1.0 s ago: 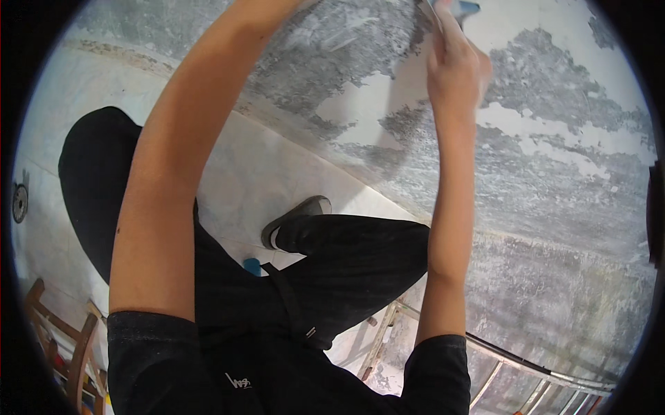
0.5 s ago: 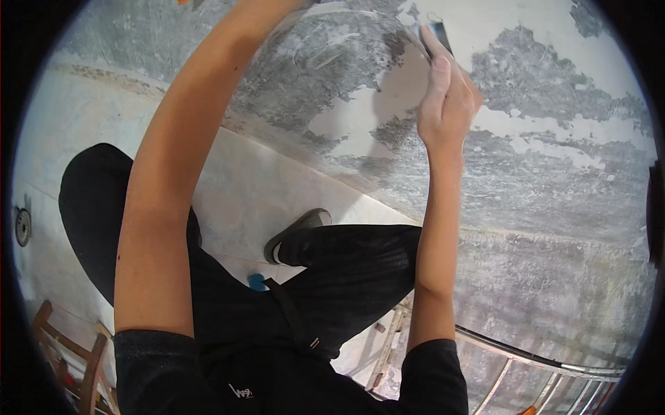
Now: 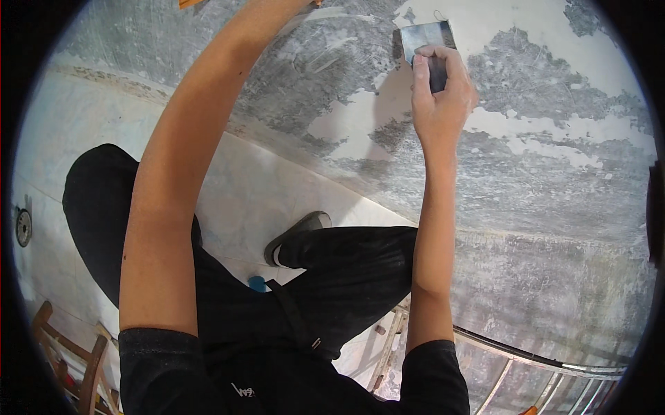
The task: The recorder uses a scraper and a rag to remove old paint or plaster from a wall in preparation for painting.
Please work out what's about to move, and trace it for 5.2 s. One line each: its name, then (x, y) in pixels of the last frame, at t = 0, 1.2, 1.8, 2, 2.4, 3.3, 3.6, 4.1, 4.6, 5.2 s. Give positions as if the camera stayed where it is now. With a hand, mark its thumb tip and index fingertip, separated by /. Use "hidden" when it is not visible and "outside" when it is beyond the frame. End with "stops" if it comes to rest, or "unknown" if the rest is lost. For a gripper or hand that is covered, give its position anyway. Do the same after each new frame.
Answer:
metal paint scraper: (428, 47) (427, 19) (389, 69) hidden hidden hidden hidden (375, 91) (379, 80) (368, 86)
orange rag: (191, 3) (191, 4) outside outside outside (356, 70) (396, 38) outside outside outside
right hand: (423, 59)/(425, 55) (399, 38)/(408, 8) (379, 90)/(386, 61) (319, 159)/(315, 152) (290, 171)/(298, 169) (303, 154)/(306, 153) (303, 152)/(304, 147) (368, 108)/(367, 81) (363, 101)/(377, 67) (354, 116)/(377, 75)

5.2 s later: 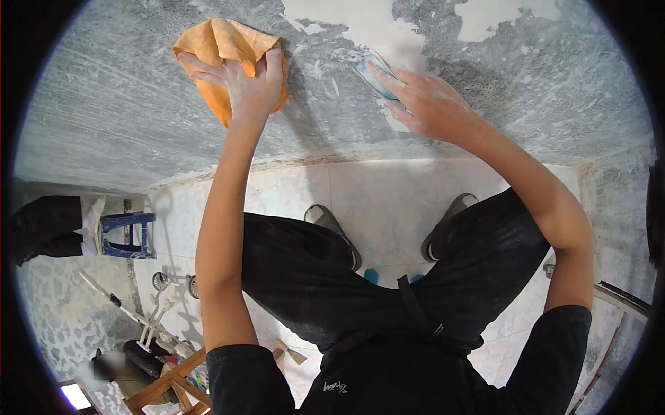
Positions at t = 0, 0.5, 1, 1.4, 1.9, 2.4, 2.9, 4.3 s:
metal paint scraper: (376, 75) (384, 83) (392, 74) (394, 76) (393, 65) (392, 64) (388, 65) (386, 56)
orange rag: (229, 62) (230, 63) (233, 61) (232, 61) (235, 61) (234, 59) (231, 60) (275, 39)
left hand: (278, 48)/(268, 40) (280, 54)/(235, 29) (277, 49)/(276, 40) (279, 48)/(278, 41) (282, 49)/(261, 32) (289, 49)/(249, 26) (283, 48)/(277, 38) (316, 67)/(296, 37)
right hand: (392, 104)/(372, 62) (386, 121)/(386, 70) (397, 115)/(392, 64) (403, 119)/(390, 66) (409, 102)/(380, 50) (401, 107)/(382, 51) (385, 103)/(378, 52) (402, 93)/(379, 48)

